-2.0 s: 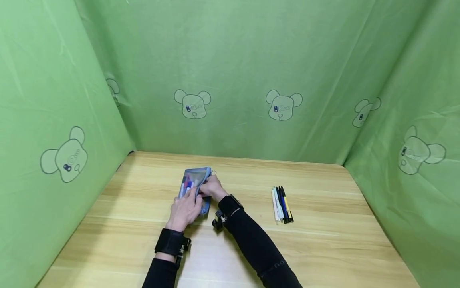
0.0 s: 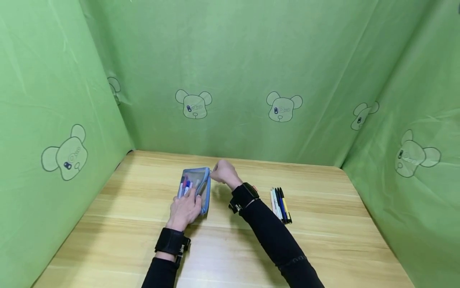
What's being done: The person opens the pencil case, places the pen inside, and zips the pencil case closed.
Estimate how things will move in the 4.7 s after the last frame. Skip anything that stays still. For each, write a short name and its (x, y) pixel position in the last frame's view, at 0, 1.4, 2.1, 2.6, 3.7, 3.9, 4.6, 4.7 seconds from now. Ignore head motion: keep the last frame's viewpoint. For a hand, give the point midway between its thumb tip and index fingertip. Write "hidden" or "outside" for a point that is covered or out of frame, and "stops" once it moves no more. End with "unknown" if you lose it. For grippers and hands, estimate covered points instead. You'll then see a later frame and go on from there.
white pen: (273, 202) (273, 202) (273, 202) (273, 202) (271, 205) (269, 200) (250, 177) (248, 175)
right hand: (219, 176) (261, 173) (276, 185) (274, 191) (272, 188) (270, 184) (255, 169) (253, 167)

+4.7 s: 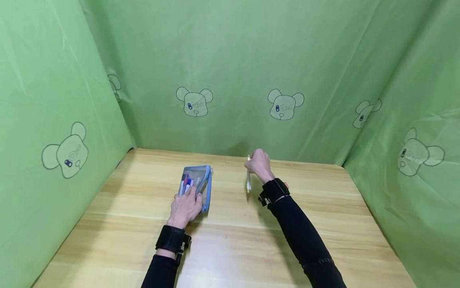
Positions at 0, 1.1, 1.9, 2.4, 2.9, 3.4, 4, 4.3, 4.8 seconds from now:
white pen: (249, 174) (220, 173) (208, 185) (204, 187) hidden hidden hidden hidden hidden
right hand: (254, 166) (227, 163) (215, 176) (209, 179) (207, 184) (203, 186) (199, 187) (199, 187) (204, 184)

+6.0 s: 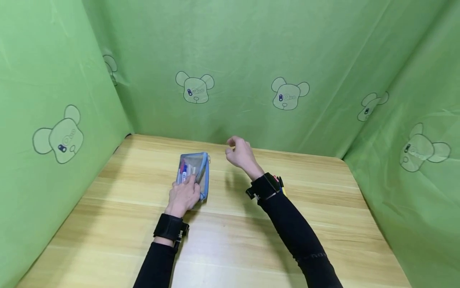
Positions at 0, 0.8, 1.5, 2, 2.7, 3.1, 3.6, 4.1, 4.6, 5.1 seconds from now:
pale green pen: (277, 193) (277, 193) (277, 193) (277, 193) (274, 194) (273, 188) (269, 178) (260, 165) (244, 159) (230, 161)
right hand: (229, 147) (264, 150) (279, 174) (278, 181) (275, 182) (275, 178) (274, 168) (265, 158) (248, 154) (233, 156)

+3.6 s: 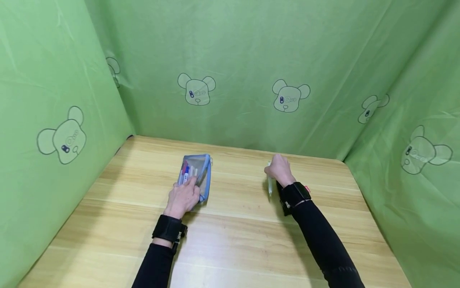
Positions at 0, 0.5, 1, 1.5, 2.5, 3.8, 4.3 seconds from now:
pale green pen: (270, 180) (261, 167) (245, 161) (231, 162) (204, 179) hidden hidden
right hand: (275, 170) (266, 160) (250, 155) (234, 158) (208, 172) (198, 181) (198, 180)

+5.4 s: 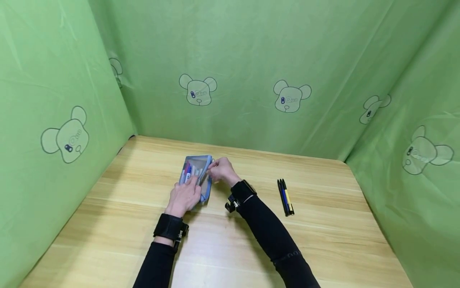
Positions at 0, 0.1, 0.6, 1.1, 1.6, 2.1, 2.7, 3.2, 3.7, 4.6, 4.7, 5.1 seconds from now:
right hand: (210, 172) (212, 169) (217, 153) (231, 139) (254, 136) (276, 142) (287, 160) (286, 180) (285, 183) (280, 188) stops

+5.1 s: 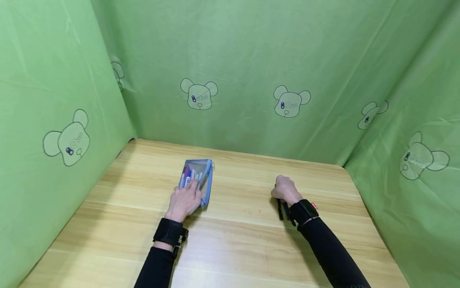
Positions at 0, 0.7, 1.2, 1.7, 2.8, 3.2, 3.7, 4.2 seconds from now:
black pen: (278, 202) (280, 185) (270, 172) (256, 166) (226, 171) (217, 177) (211, 183) (207, 184)
right hand: (279, 191) (283, 176) (274, 165) (260, 160) (232, 166) (224, 171) (218, 175) (213, 179)

